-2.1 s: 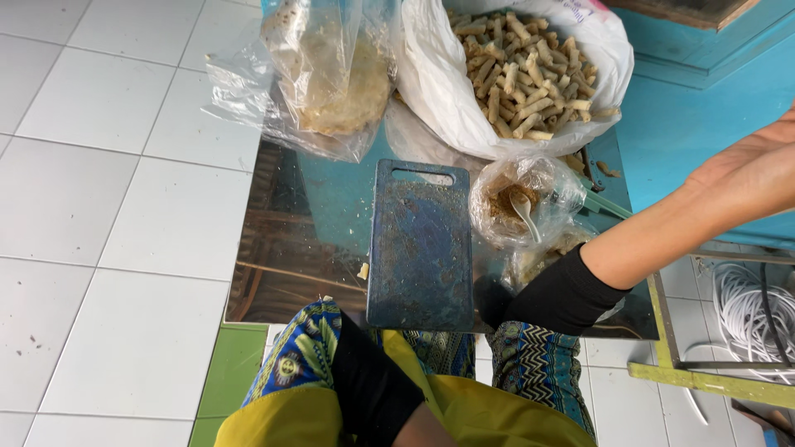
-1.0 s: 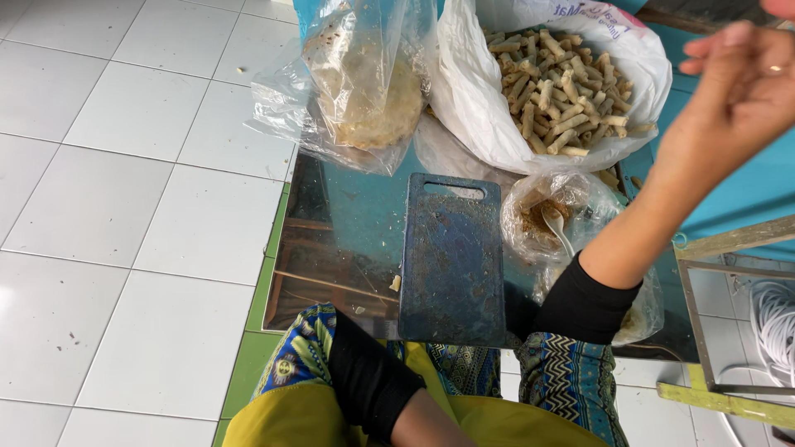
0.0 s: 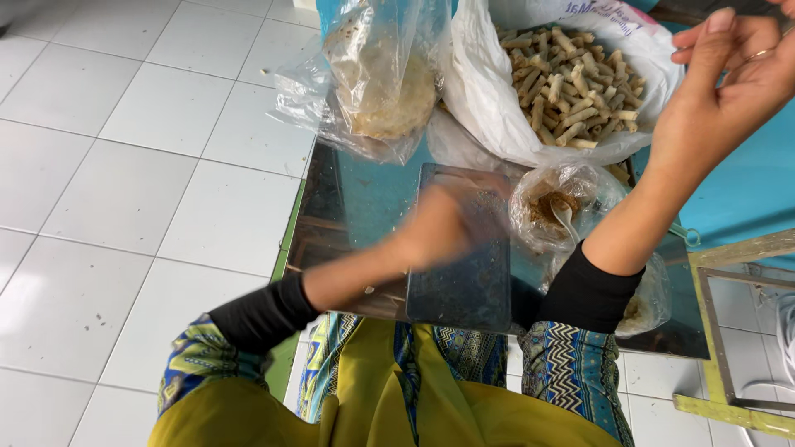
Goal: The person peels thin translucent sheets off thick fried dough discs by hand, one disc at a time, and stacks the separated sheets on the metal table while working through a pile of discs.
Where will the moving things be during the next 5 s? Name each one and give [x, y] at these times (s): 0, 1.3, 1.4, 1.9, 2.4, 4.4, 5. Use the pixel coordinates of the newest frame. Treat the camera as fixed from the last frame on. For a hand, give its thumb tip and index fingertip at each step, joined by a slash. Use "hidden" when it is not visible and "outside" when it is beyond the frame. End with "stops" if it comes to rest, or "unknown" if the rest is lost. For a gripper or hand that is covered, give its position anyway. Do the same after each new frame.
clear plastic bag: [368, 77] hidden hidden [437, 85] [450, 84] hidden [414, 53]
thick stack of dough discs: [388, 89] hidden hidden [435, 97] [458, 115] [433, 156] [433, 156]
right hand: [710, 34]/[748, 7] [448, 86]/[451, 62] [457, 83]/[473, 20] [635, 27]/[625, 44] [739, 41]/[724, 79] [542, 64]/outside [552, 48]/outside

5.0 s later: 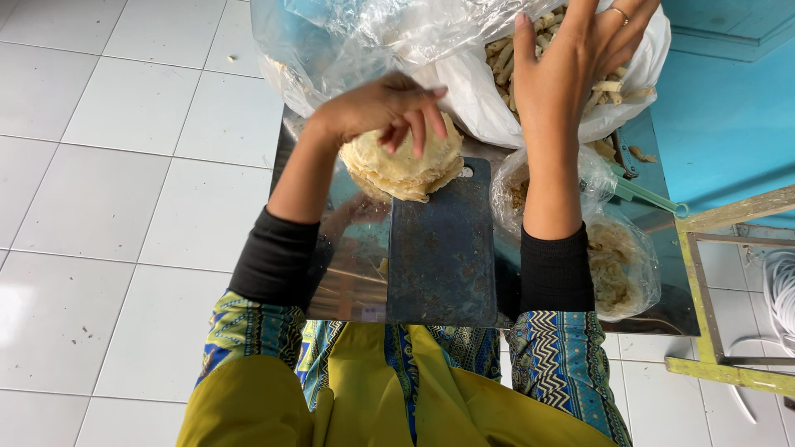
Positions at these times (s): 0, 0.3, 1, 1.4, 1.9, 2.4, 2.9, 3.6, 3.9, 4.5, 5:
clear plastic bag: [366, 35] [401, 31] [288, 74] stops
thick stack of dough discs: [402, 155] [402, 155] [406, 120] [401, 144] [413, 171] [350, 214] [347, 221] [357, 239] [357, 240] [379, 270] [365, 270]
thin translucent dough sheet: hidden hidden hidden hidden hidden hidden [345, 193] [353, 223] [347, 224] [420, 229] [473, 189]
left hand: [446, 85]/[444, 125] [423, 36]/outside [346, 121]/[374, 141] [379, 114]/[409, 116] [299, 149]/[393, 143] [308, 226]/[359, 208] [338, 255]/[348, 220] [353, 264]/[349, 231] [342, 262]/[346, 232] [341, 279]/[360, 253] [318, 284]/[340, 262]
right hand: [523, 20]/outside [440, 98]/[438, 82] [421, 118]/[422, 88] [432, 143]/[434, 111] [453, 136]/[450, 146] [369, 240]/[379, 207] [374, 226]/[370, 219] [373, 246]/[373, 238] [364, 254]/[365, 243] [452, 204]/[444, 194] [527, 153]/[513, 143]

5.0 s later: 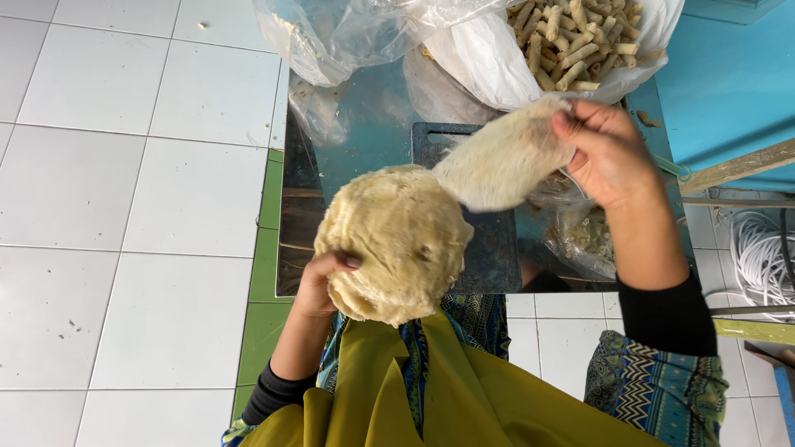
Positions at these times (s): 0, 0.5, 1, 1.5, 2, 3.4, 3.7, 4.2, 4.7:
thick stack of dough discs: [393, 243] [340, 205] [360, 209] [364, 218] [378, 227] [354, 210] [357, 209] [363, 209] [364, 208]
thin translucent dough sheet: [503, 156] [461, 196] [465, 191] [465, 191] [465, 191] hidden hidden hidden hidden
thin translucent dough sheet: hidden hidden hidden [386, 187] [433, 183] [465, 193] [463, 200] stops
left hand: [347, 259]/[366, 237] [314, 240]/[322, 210] [334, 252]/[340, 222] [351, 250]/[348, 221] [349, 250]/[351, 217] [316, 231]/[328, 204] [320, 231]/[335, 208] [343, 249]/[350, 226] [350, 271]/[349, 234]
right hand: [563, 117]/[548, 107] [483, 240]/[450, 221] [416, 251]/[419, 230] [425, 205]/[423, 204] [467, 172]/[459, 158] [480, 236]/[454, 213] [457, 267]/[451, 218] [371, 254]/[376, 234] [406, 246]/[460, 181]

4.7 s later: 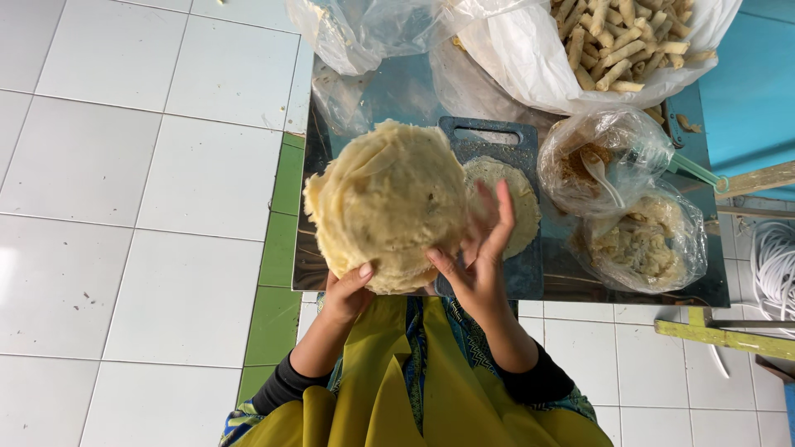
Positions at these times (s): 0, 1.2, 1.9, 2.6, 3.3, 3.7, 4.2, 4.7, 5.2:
thick stack of dough discs: [388, 206] [365, 195] [370, 202] [372, 209] [365, 194] [363, 192] [362, 193] [374, 202] [377, 207]
thin translucent dough sheet: hidden [389, 188] [400, 189] [410, 190] [584, 145] [499, 196] [490, 200] stops
left hand: [368, 269]/[368, 229] [351, 240]/[369, 218] [361, 249]/[370, 223] [371, 259]/[370, 230] [302, 211]/[332, 180] [300, 210]/[330, 180] [298, 216]/[334, 184] [341, 251]/[370, 223] [361, 258]/[389, 247]
right hand: [433, 251]/[496, 187] [391, 232]/[400, 225] [390, 256]/[413, 230] [402, 221]/[418, 204] [537, 177]/[544, 170] [474, 227]/[474, 212] [442, 230]/[444, 214] [377, 259]/[387, 242] [381, 259]/[395, 247]

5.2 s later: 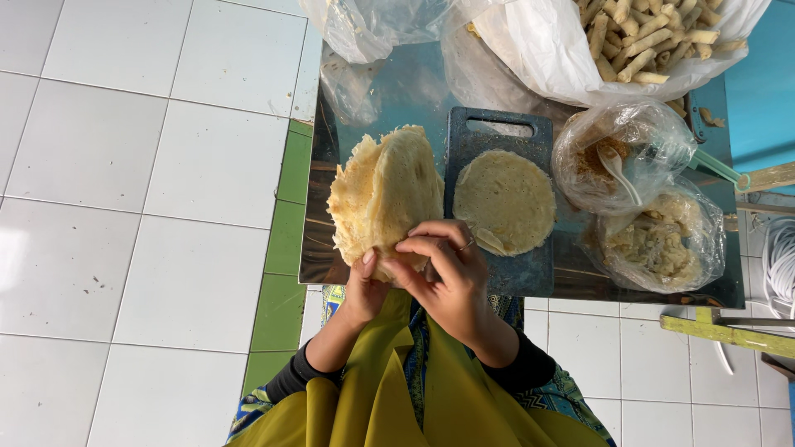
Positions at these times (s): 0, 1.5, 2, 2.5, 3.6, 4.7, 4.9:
thick stack of dough discs: [386, 201] [386, 203] [370, 196] [372, 195] [380, 213] [377, 205] [374, 207]
thin translucent dough sheet: [410, 189] [511, 177] [506, 186] [507, 200] stops
thin translucent dough sheet: hidden hidden hidden hidden [426, 197] [394, 195] [388, 191]
left hand: [369, 252]/[398, 241] [326, 216]/[353, 191] [313, 219]/[336, 186] [319, 225]/[343, 191] [393, 257]/[396, 231] [414, 263]/[407, 241] [401, 252]/[393, 231]
right hand: [391, 256]/[406, 245] [577, 166]/[563, 154] [506, 226]/[490, 207] [489, 239]/[491, 214] [463, 210]/[452, 195] [431, 248]/[421, 242] [425, 232]/[417, 230]

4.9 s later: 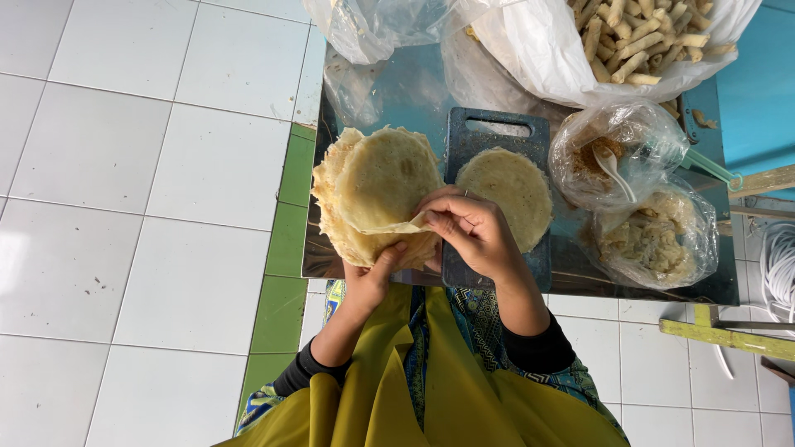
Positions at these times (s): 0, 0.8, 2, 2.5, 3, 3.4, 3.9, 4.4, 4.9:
thick stack of dough discs: [375, 202] [407, 259] [411, 225] [393, 216] [373, 176] [373, 179] [385, 182] [383, 191] [394, 198]
thin translucent dough sheet: [389, 184] [436, 248] [492, 191] [520, 187] [507, 193] stops
thin translucent dough sheet: hidden hidden hidden hidden hidden hidden hidden [428, 172] [484, 168]
left hand: [401, 246]/[394, 227] [403, 311]/[393, 266] [374, 214]/[384, 186] [333, 202]/[366, 183] [321, 185]/[349, 159] [322, 191]/[349, 163] [334, 204]/[362, 186] [371, 237]/[371, 210] [361, 227]/[370, 201]
right hand: [425, 224]/[417, 222] [471, 257]/[470, 252] [567, 159]/[547, 153] [570, 157]/[542, 155] [513, 230]/[493, 210] [521, 234]/[509, 199] [390, 236]/[396, 204] [467, 191]/[452, 171] [546, 158]/[541, 150]

